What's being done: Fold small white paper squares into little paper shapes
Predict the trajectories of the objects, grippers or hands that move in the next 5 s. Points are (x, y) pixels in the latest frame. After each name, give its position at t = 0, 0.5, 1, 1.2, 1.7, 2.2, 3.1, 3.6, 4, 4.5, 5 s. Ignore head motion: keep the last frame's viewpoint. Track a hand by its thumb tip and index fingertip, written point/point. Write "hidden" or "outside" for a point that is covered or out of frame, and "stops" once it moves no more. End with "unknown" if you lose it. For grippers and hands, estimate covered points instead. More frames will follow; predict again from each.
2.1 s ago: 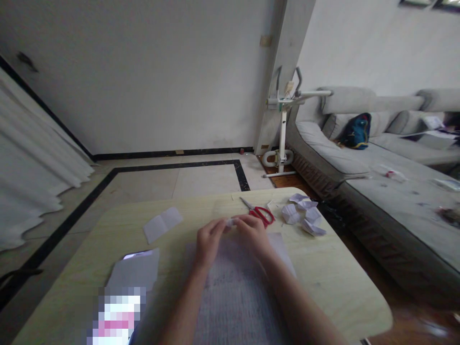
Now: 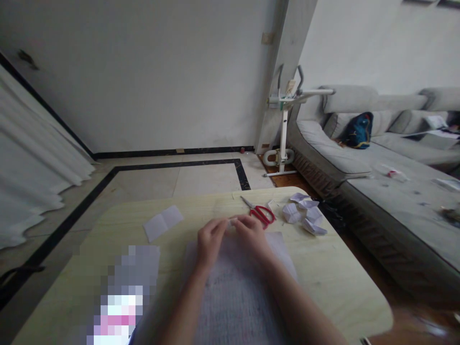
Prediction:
left hand: (228, 222)/(230, 222) (228, 221)/(232, 226) (235, 226)/(235, 231) (234, 225)/(233, 230) (234, 224)/(233, 227) (228, 222)/(229, 224) (235, 227)/(233, 238) (235, 227)/(234, 240) (234, 225)/(231, 236) (233, 226)/(230, 239) (230, 223)/(230, 237)
right hand: (233, 221)/(229, 223) (235, 220)/(233, 224) (237, 217)/(234, 220) (235, 220)/(232, 221) (235, 220)/(235, 222) (231, 230)/(235, 237) (236, 223)/(238, 234) (237, 222)/(242, 233) stops

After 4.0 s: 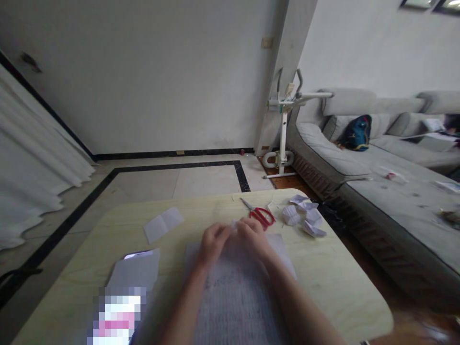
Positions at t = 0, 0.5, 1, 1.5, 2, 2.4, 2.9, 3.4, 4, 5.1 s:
left hand: (234, 227)/(231, 238) (233, 228)/(230, 241) (230, 225)/(230, 239) (233, 227)/(229, 241) (234, 229)/(232, 239) (227, 224)/(228, 231) (231, 225)/(233, 227) (234, 226)/(233, 220) (226, 224)/(226, 217) (224, 228)/(228, 222)
right hand: (238, 223)/(243, 234) (238, 223)/(243, 234) (237, 221)/(243, 235) (235, 224)/(239, 233) (235, 225)/(242, 235) (231, 226)/(230, 216) (234, 222)/(232, 216) (234, 222)/(230, 215) (233, 223)/(230, 213) (235, 229)/(230, 228)

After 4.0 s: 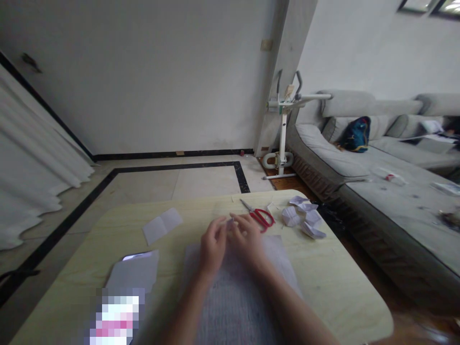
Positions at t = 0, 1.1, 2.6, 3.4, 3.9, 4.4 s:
left hand: (226, 225)/(226, 218) (223, 229)/(228, 223) (229, 225)/(230, 228) (235, 229)/(236, 233) (228, 224)/(229, 227) (227, 225)/(230, 232)
right hand: (233, 225)/(229, 214) (235, 230)/(230, 229) (234, 225)/(233, 229) (237, 221)/(237, 227) (232, 224)/(232, 231) (233, 225)/(233, 234)

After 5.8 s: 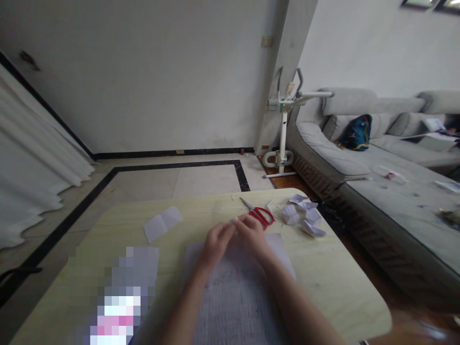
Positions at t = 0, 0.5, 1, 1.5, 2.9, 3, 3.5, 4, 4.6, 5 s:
small folded white paper: (234, 221) (231, 227) (232, 230) (234, 235) (228, 229) (229, 228) (233, 226) (230, 222) stops
left hand: (235, 226)/(236, 232) (233, 228)/(229, 239) (238, 233)/(235, 244) (233, 230)/(231, 240) (226, 224)/(227, 231) (228, 225)/(228, 231) (230, 226)/(230, 234) (227, 224)/(228, 230) (227, 223)/(228, 230) (230, 223)/(232, 230)
right hand: (234, 220)/(235, 227) (234, 223)/(235, 229) (236, 228)/(238, 235) (235, 228)/(239, 237) (234, 226)/(236, 235) (234, 225)/(236, 232) (235, 221)/(236, 228) (232, 223)/(233, 228) (231, 223)/(233, 230) (235, 221)/(234, 221)

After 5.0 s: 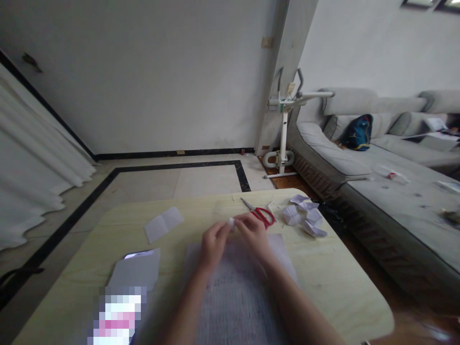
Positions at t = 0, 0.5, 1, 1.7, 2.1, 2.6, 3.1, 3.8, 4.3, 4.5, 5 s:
left hand: (231, 224)/(233, 230) (231, 225)/(231, 224) (229, 224)/(231, 224) (228, 222)/(229, 222) (229, 224)/(229, 223) (229, 225)/(231, 224) (229, 224)/(230, 225) (227, 222)/(229, 222) (221, 218)/(222, 220) (220, 218)/(221, 219) (217, 217)/(219, 219)

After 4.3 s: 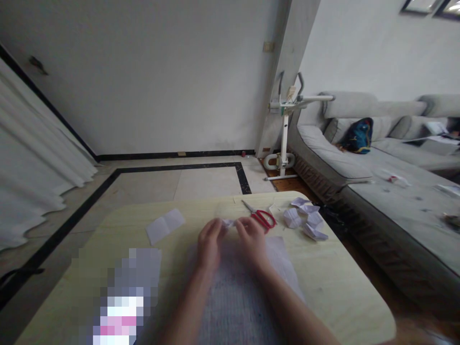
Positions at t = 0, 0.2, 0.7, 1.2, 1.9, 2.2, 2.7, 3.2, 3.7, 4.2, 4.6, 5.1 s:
left hand: (223, 220)/(224, 222) (222, 220)/(222, 221) (218, 219)/(220, 221) (229, 224)/(229, 226) (227, 223)/(228, 232) (224, 223)/(227, 232) (230, 224)/(231, 231) (228, 223)/(230, 232) (231, 225)/(233, 230) (228, 224)/(228, 235) (223, 222)/(227, 229) (231, 226)/(232, 220)

